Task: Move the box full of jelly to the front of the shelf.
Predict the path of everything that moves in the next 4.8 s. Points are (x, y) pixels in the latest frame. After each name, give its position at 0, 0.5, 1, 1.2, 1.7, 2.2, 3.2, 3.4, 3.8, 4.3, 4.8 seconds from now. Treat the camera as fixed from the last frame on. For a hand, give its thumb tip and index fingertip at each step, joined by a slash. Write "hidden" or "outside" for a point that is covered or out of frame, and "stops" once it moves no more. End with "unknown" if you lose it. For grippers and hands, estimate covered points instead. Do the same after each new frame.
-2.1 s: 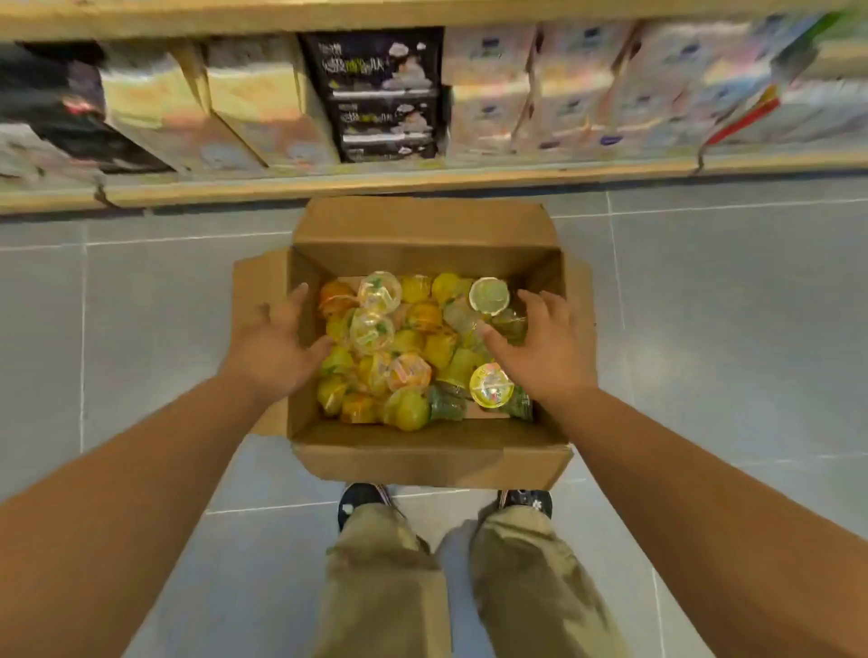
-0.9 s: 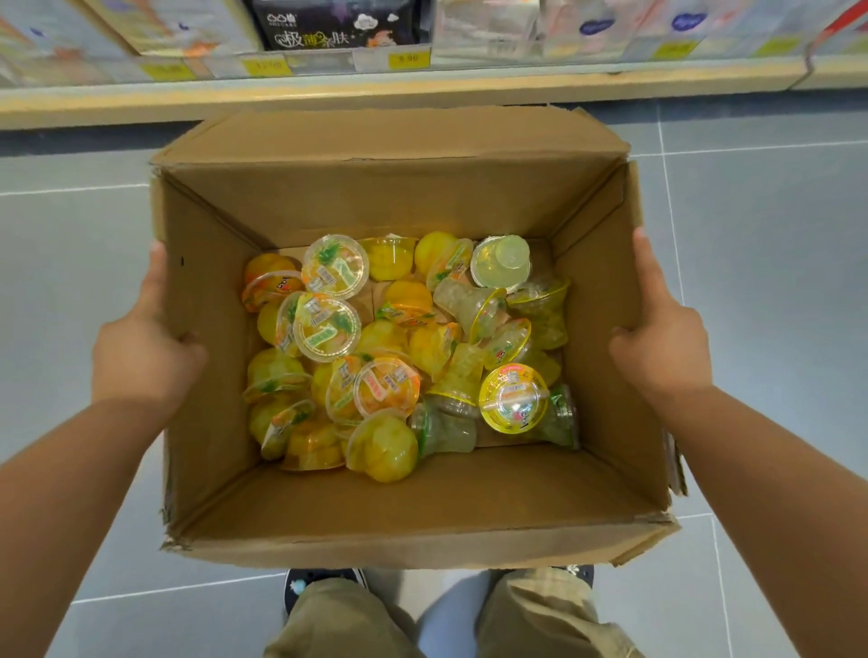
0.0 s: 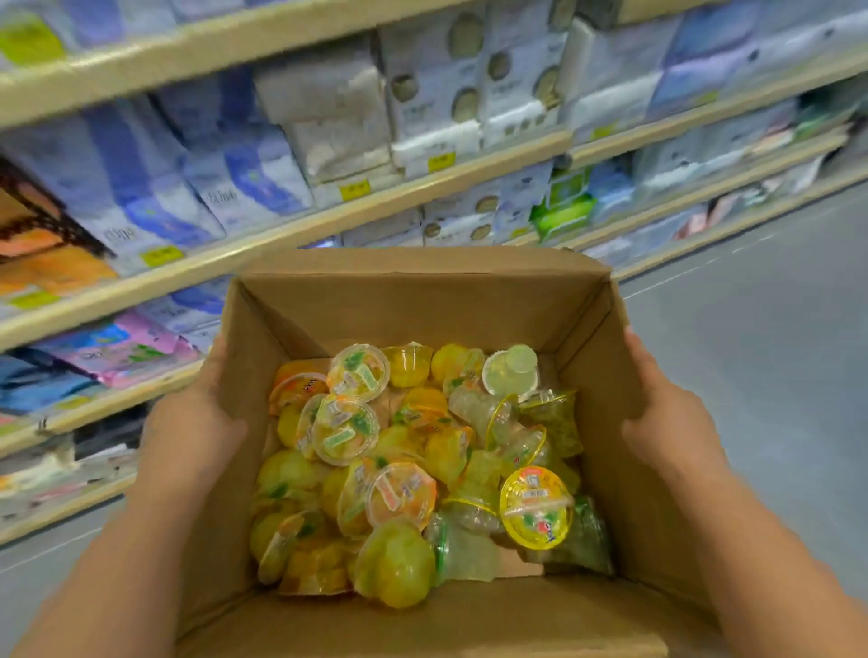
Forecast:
open cardboard box: (427, 461) (823, 332) outside outside outside outside outside outside outside outside outside
left hand: (232, 427)/(227, 329) (570, 128)/(633, 5) outside outside outside outside outside outside outside outside outside
right hand: (636, 422)/(628, 326) outside outside outside outside outside outside outside outside outside outside

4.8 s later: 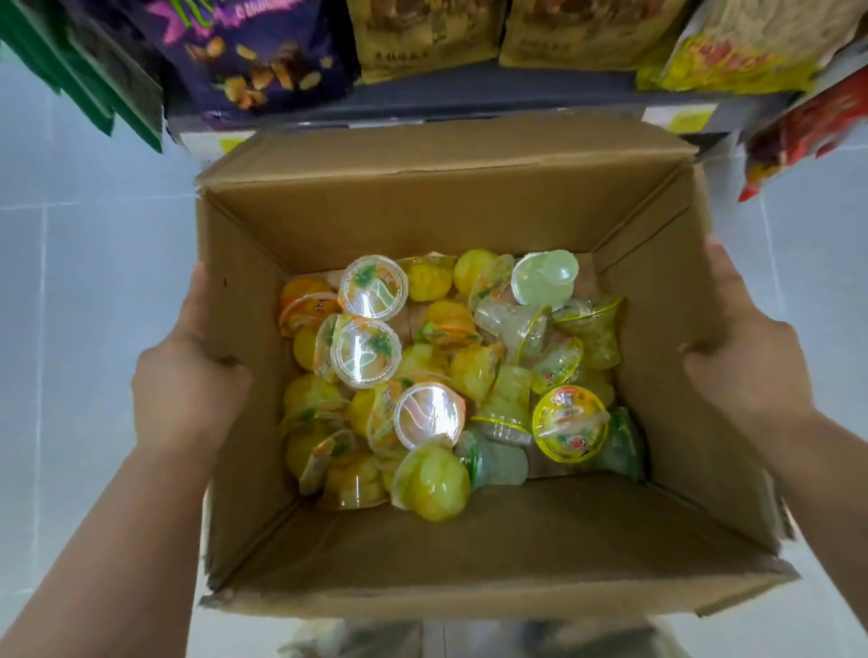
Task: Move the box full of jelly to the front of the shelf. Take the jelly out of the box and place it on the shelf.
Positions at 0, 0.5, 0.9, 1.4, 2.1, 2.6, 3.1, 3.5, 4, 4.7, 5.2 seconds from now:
open cardboard box: (468, 373) (454, 366) (448, 348) stops
tall pale jelly cup with yellow rim: (513, 324) (513, 324) (513, 324) (513, 324) (513, 324) (525, 334) (540, 259) hidden hidden hidden hidden
tall yellow jelly cup: (560, 365) (560, 365) (560, 365) (560, 365) (536, 371) (538, 371) (611, 309) hidden hidden hidden hidden
left hand: (223, 366)/(197, 256) (265, 368)/(217, 293) (379, 402)/(372, 356) (458, 393)/(493, 350) (475, 392)/(491, 347) (505, 336)/(534, 314) (543, 304)/(552, 240) unknown
right hand: (691, 343)/(711, 228) (648, 352)/(676, 259) (582, 392)/(572, 355) (577, 381)/(535, 339) (558, 377)/(531, 344) (557, 378)/(535, 344) (608, 348)/(602, 281) unknown

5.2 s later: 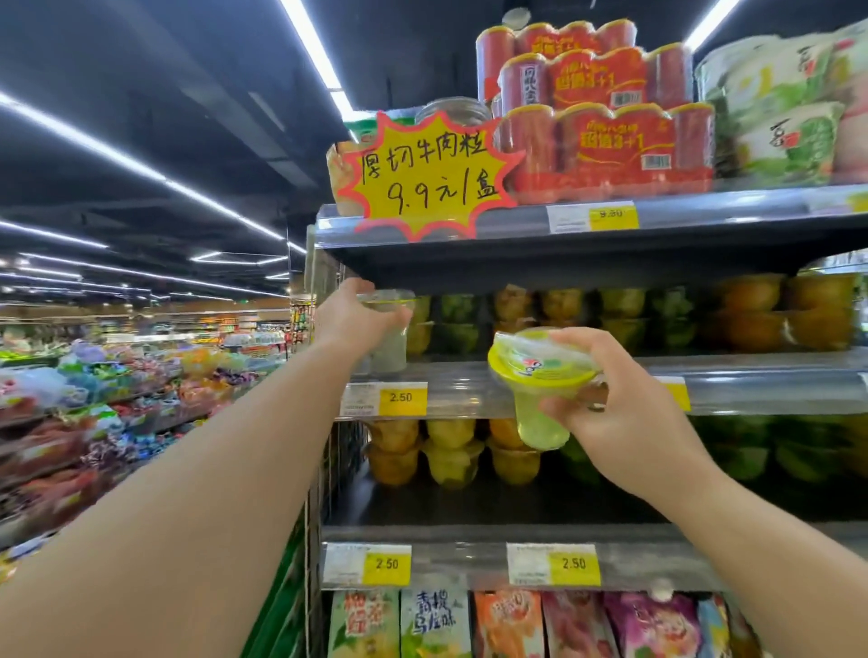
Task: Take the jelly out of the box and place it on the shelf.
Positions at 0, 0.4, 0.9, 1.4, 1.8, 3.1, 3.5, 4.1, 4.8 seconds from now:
tall yellow jelly cup: (541, 387) (511, 331) (462, 325) (460, 327) (463, 326) hidden hidden hidden hidden
left hand: (412, 306)/(373, 283) (397, 311)/(361, 254) (404, 312)/(396, 262) (408, 318)/(403, 271) (408, 327)/(411, 274) outside unknown
right hand: (534, 401)/(542, 341) (505, 333)/(515, 278) (457, 312)/(467, 275) (455, 312)/(467, 281) (460, 319)/(495, 266) outside outside outside outside

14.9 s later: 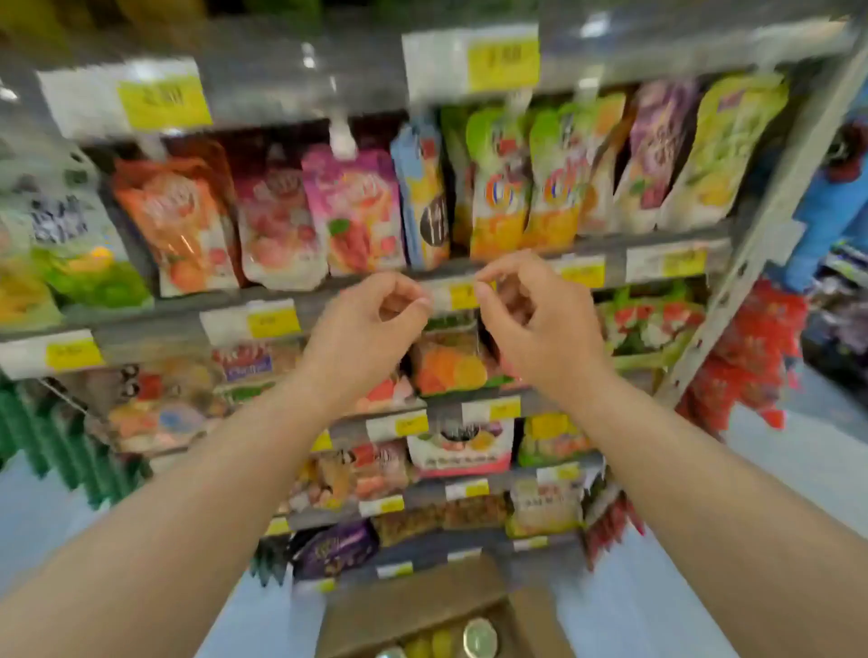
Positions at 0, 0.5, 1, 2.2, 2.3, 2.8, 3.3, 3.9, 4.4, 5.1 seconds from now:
tall jelly cup with green lid: hidden outside outside outside outside (535, 516) outside hidden outside hidden
tall pale green jelly cup: (479, 638) (479, 638) (479, 638) (481, 654) (475, 652) (476, 495) outside hidden hidden hidden
left hand: (431, 294)/(434, 304) outside outside outside/(468, 640) (488, 654)/(468, 649) (489, 508)/(465, 464) (503, 14)/outside unknown
right hand: (474, 282)/(472, 280) outside outside outside outside (514, 522)/(527, 507) (579, 61)/outside unknown

